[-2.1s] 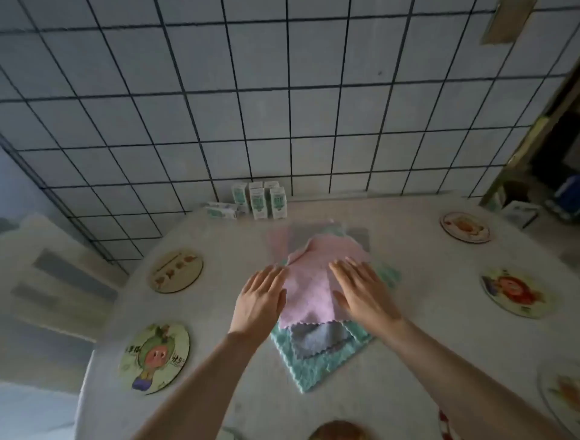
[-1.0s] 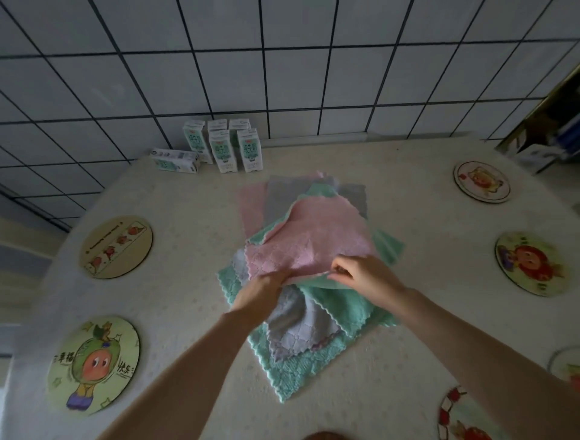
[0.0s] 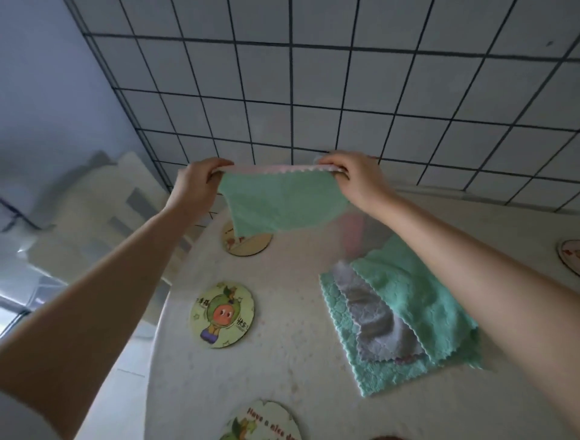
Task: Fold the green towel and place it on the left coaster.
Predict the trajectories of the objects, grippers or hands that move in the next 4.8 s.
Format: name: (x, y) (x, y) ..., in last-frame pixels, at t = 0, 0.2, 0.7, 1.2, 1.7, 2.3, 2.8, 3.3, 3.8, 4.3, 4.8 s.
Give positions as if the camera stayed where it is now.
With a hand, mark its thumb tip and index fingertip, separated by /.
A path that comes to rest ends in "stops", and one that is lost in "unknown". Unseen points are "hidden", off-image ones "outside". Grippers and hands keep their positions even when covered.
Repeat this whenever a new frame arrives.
green towel with pink reverse: (283, 198) (247, 220) (235, 351) (235, 343) (245, 331) (245, 329) (243, 327) (243, 328) (241, 328) (232, 367) (219, 353)
left hand: (215, 170)/(229, 160) (179, 227)/(193, 212) (170, 409)/(191, 394) (174, 366)/(170, 368) (192, 310)/(192, 309) (192, 301)/(190, 306) (243, 385)/(243, 350) (196, 388)/(193, 355) (229, 374)/(225, 338) (256, 420)/(267, 386) (221, 384)/(227, 382)
right hand: (336, 172)/(319, 164) (309, 229)/(289, 214) (311, 403)/(282, 383) (297, 359)/(295, 359) (295, 308)/(302, 318) (297, 305)/(301, 314) (275, 381)/(253, 350) (308, 386)/(290, 357) (293, 358)/(284, 356) (286, 375)/(258, 361) (267, 364)/(253, 361)

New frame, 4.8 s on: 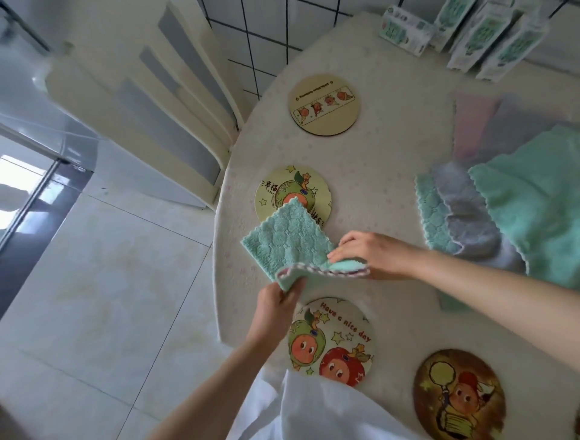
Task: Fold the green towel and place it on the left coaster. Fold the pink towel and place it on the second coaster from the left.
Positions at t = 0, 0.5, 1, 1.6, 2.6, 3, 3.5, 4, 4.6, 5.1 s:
green towel with pink reverse: (295, 247) (288, 245) (289, 244) (282, 235) (291, 249) (324, 134) (320, 102) stops
pink towel with green reverse: (536, 200) (536, 200) (536, 200) (536, 200) (536, 200) (536, 200) (536, 200) (536, 200) (536, 200) (521, 197)
left hand: (301, 280)/(308, 280) (276, 255)/(285, 258) (246, 237)/(246, 240) (290, 278)/(294, 245) (255, 248)/(253, 244) (280, 133)/(278, 126) (287, 92)/(285, 82) (285, 100)/(287, 94) (418, 201)/(421, 200) (516, 255)/(536, 249)
right hand: (349, 267)/(331, 260) (319, 239)/(338, 236) (306, 214)/(308, 213) (301, 241)/(308, 220) (318, 244)/(328, 242) (361, 138)/(364, 132) (358, 109)/(360, 105) (385, 156)/(382, 152) (507, 274)/(508, 271) (541, 272)/(541, 267)

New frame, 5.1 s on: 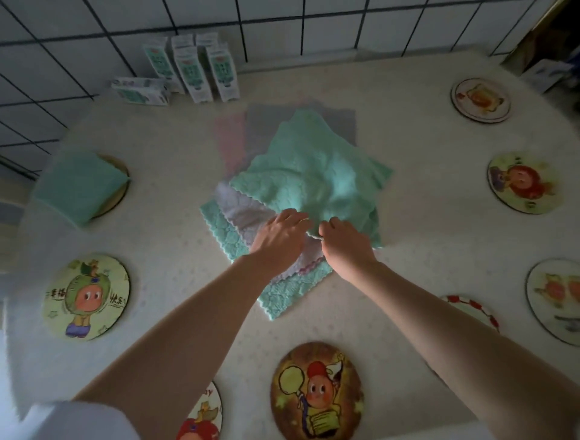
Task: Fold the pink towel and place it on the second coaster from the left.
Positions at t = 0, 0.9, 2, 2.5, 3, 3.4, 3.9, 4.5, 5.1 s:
pink towel with green reverse: (313, 174) (331, 148) (155, 303) (175, 331) (186, 318) (187, 321) (179, 317) (184, 312) (176, 321)
left hand: (297, 236)/(309, 222) (251, 135)/(262, 116) (5, 415)/(28, 386) (46, 424)/(49, 418) (72, 325)/(77, 319) (83, 316)/(81, 316) (146, 388)/(147, 349) (96, 409)/(91, 367) (138, 410)/(126, 361)
right hand: (327, 237)/(326, 232) (386, 115)/(384, 115) (202, 383)/(188, 363) (215, 387)/(213, 378) (228, 293)/(229, 296) (229, 288)/(236, 290) (198, 360)/(181, 336) (236, 397)/(204, 367) (199, 404)/(174, 398)

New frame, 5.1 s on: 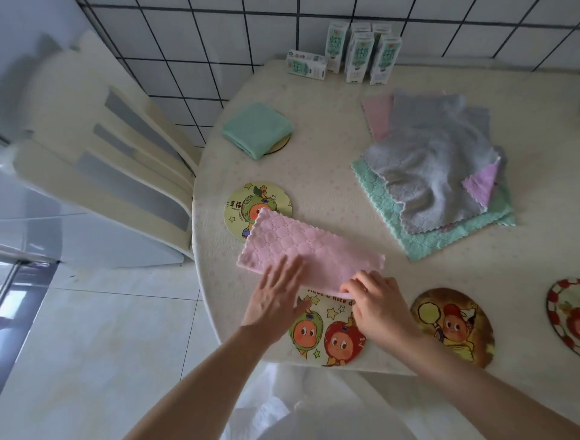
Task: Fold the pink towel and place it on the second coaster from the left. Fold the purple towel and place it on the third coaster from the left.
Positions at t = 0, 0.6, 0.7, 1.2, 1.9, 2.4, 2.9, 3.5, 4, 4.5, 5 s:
pink towel with green reverse: (310, 254) (296, 290) (298, 288) (277, 269) (276, 264) (274, 263) (279, 265) (276, 264) (254, 208) stops
left hand: (311, 299)/(302, 261) (304, 329)/(313, 310) (298, 328)/(308, 309) (266, 286)/(271, 286) (236, 258)/(234, 264) (274, 282)/(269, 256) (242, 266)/(240, 261) (239, 267)/(237, 264) (220, 212)/(216, 209) (205, 215)/(204, 210) (260, 204)/(265, 200)
right hand: (364, 305)/(347, 295) (354, 297)/(312, 284) (358, 288)/(307, 282) (305, 263)/(323, 267) (294, 240)/(299, 245) (289, 245)/(293, 232) (311, 262)/(321, 254) (313, 262)/(316, 261) (289, 205)/(294, 203) (302, 208)/(305, 206) (367, 235)/(364, 231)

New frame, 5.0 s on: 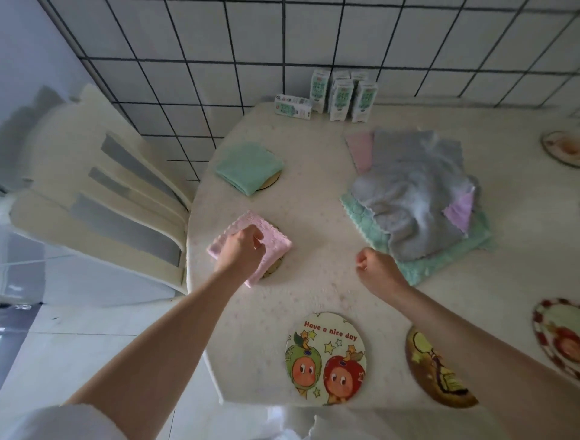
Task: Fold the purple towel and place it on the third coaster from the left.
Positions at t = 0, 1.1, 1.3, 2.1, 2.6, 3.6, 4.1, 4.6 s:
purple towel with gray reverse: (412, 207) (423, 201) (426, 196) (435, 148) (431, 244) (402, 327) (393, 321) (391, 320)
left hand: (257, 241)/(261, 237) (445, 250)/(443, 228) (449, 246)/(442, 223) (393, 143)/(399, 132) (372, 256)/(388, 235) (340, 327)/(346, 326) (330, 306)/(329, 305) (323, 299)/(319, 303)
right hand: (361, 267)/(358, 263) (480, 217)/(452, 208) (487, 205)/(479, 208) (519, 110)/(505, 107) (533, 255)/(513, 238) (462, 307)/(467, 311) (446, 293)/(452, 297) (450, 289)/(454, 292)

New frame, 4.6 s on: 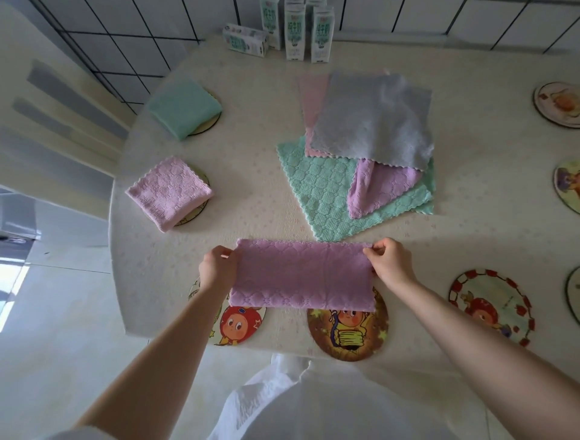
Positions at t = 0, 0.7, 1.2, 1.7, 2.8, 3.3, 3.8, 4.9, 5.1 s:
purple towel with gray reverse: (304, 275) (302, 275) (303, 275) (302, 277) (281, 282) (269, 281) (268, 282) (227, 297) (223, 302)
left hand: (233, 249)/(233, 253) (291, 336)/(292, 300) (249, 330)/(245, 296) (275, 329)/(263, 292) (295, 315)/(300, 305) (261, 297)/(271, 298) (236, 299)/(226, 306) (187, 293)/(182, 292) (182, 297)/(174, 295)
right hand: (367, 249)/(372, 253) (347, 324)/(327, 303) (372, 329)/(348, 305) (365, 311)/(348, 301) (338, 273)/(313, 274) (289, 257)/(305, 258) (286, 261)/(297, 247) (263, 296)/(263, 293) (257, 300)/(259, 298)

